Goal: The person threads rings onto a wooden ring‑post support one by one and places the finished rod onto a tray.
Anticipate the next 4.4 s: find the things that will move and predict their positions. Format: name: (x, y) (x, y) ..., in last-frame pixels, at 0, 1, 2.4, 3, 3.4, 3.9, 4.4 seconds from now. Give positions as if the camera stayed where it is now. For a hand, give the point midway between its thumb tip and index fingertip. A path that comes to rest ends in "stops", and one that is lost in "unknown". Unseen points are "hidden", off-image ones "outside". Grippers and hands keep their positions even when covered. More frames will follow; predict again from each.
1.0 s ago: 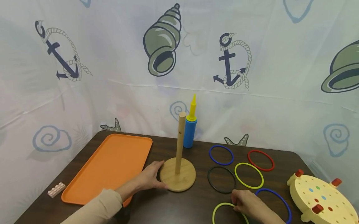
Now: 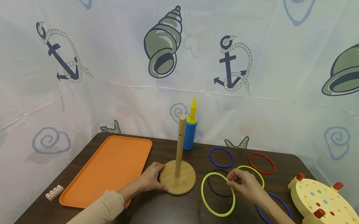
pale yellow-green ring: (218, 194) (191, 128) (178, 177) stops
right hand: (222, 182) (198, 126) (185, 169) (192, 168) (217, 183) (248, 223) outside

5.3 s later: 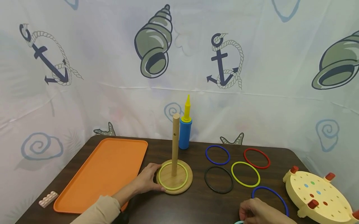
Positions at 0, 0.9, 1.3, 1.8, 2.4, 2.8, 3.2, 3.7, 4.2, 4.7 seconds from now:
light turquoise ring: (240, 223) (211, 166) (191, 134) (177, 130) (175, 167) (174, 174) stops
right hand: (238, 220) (215, 155) (199, 126) (185, 124) (182, 159) (181, 165) (181, 165) (180, 165) (180, 165) (184, 166)

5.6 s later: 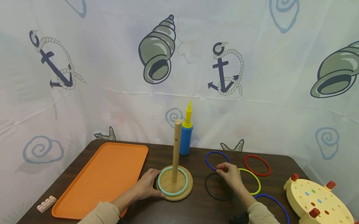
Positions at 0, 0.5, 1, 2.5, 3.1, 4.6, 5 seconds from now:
black ring: (219, 186) (219, 186) (219, 186) (209, 189) (207, 172) (178, 145) (176, 171)
right hand: (212, 169) (208, 171) (209, 172) (209, 176) (210, 161) (184, 137) (181, 161)

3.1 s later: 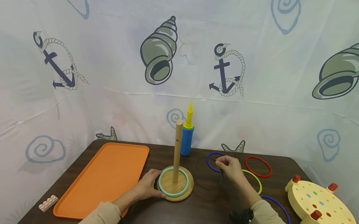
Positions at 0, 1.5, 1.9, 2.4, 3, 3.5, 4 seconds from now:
black ring: (208, 172) (179, 146) (176, 171) (174, 179) stops
right hand: (211, 162) (185, 137) (182, 162) (179, 169) (180, 170) (180, 171) (191, 170)

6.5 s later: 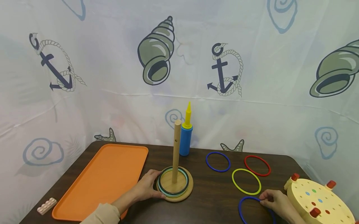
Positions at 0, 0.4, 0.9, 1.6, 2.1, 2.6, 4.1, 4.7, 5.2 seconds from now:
large blue ring: (257, 215) (252, 212) (241, 202) (213, 167) (195, 147) (182, 136) (174, 178) stops
right hand: (255, 201) (251, 198) (239, 186) (217, 153) (202, 133) (190, 123) (179, 166) (179, 168) (185, 168)

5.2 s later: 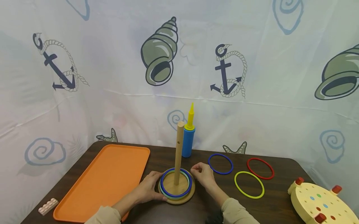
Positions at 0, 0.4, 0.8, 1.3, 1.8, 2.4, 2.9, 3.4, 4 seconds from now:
bright yellow ring: (249, 185) (249, 185) (249, 185) (249, 185) (249, 185) (249, 185) (250, 187) (245, 184) (230, 172)
right hand: (187, 170) (198, 172) (221, 171) (252, 175) (256, 179) (256, 182) (257, 182) (251, 178) (236, 165)

